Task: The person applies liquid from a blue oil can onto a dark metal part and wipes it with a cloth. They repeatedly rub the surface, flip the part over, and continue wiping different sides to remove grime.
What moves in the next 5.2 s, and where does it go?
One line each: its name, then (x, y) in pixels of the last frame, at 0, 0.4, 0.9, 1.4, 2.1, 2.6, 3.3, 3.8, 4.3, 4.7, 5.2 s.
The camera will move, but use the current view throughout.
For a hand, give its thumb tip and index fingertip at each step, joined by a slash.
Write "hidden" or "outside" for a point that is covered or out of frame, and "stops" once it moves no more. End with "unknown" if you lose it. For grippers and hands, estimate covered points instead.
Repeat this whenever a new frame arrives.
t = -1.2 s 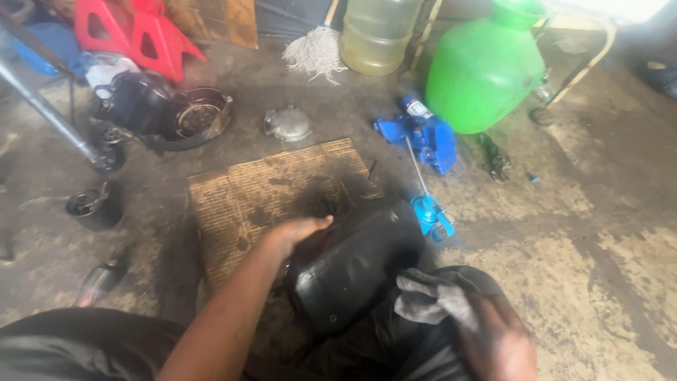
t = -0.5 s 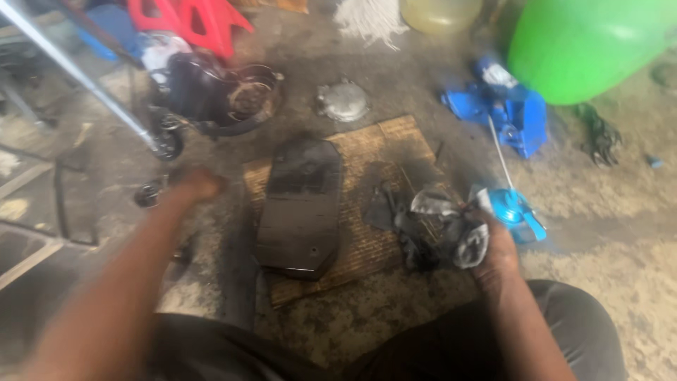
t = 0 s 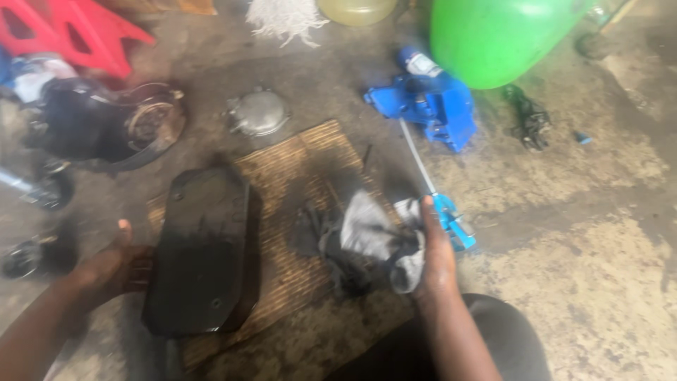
black octagonal metal cover: (201, 252) (240, 256) (259, 250) (306, 265) (309, 277) (317, 265) (322, 272) (325, 282) (311, 274) (306, 260) (264, 253)
stained grey wiping cloth: (381, 241) (336, 262) (227, 263) (199, 177) (193, 256) (233, 357) (238, 284) (227, 208) (339, 262) (426, 304) (354, 220)
left hand: (126, 225)/(163, 254) (153, 221)/(188, 249) (181, 177)/(205, 187) (224, 180)/(238, 186) (250, 182)/(256, 190) (257, 190)/(262, 195) (261, 195)/(263, 199) (256, 195)/(260, 198) (242, 199)/(254, 207) (207, 215)/(240, 232) (199, 256)/(229, 248)
right hand: (427, 203)/(407, 209) (355, 226)/(354, 233) (241, 289)/(235, 262) (209, 187)/(206, 172) (200, 284)/(195, 259) (255, 373)/(240, 360) (256, 310)/(238, 293) (245, 223)/(228, 207) (288, 361)/(288, 341) (439, 292)/(446, 284) (355, 215)/(366, 209)

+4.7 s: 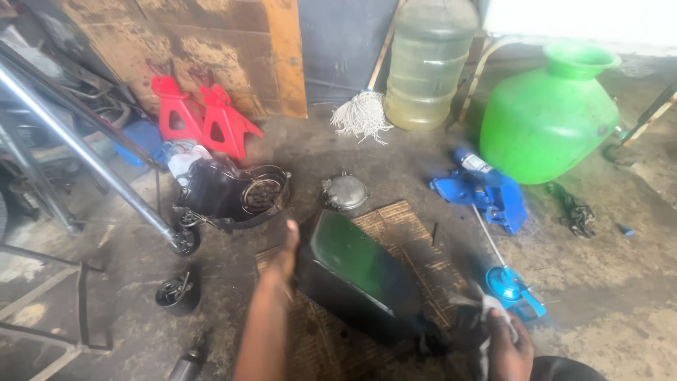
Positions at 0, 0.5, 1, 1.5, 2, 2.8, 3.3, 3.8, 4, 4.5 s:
black octagonal metal cover: (358, 278) (349, 268) (321, 267) (333, 255) (343, 245) (343, 254) (345, 227) (353, 230) (350, 236) (307, 249)
stained grey wiping cloth: (481, 326) (418, 241) (361, 226) (349, 233) (379, 217) (449, 238) (487, 240) (497, 245) (495, 245) (390, 250)
left hand: (289, 225)/(304, 246) (312, 255)/(330, 252) (288, 265)/(309, 247) (315, 261)/(338, 249) (317, 251)/(342, 239) (252, 276)/(282, 252) (252, 277)/(274, 254) (258, 282)/(284, 255) (260, 270)/(291, 243) (303, 273)/(319, 273)
right hand: (497, 314)/(500, 308) (422, 236)/(427, 233) (370, 244)/(372, 235) (363, 260)/(371, 243) (390, 260)/(393, 242) (462, 232)/(457, 230) (517, 232)/(505, 224) (527, 242)/(507, 217) (530, 238)/(512, 220) (403, 288)/(412, 258)

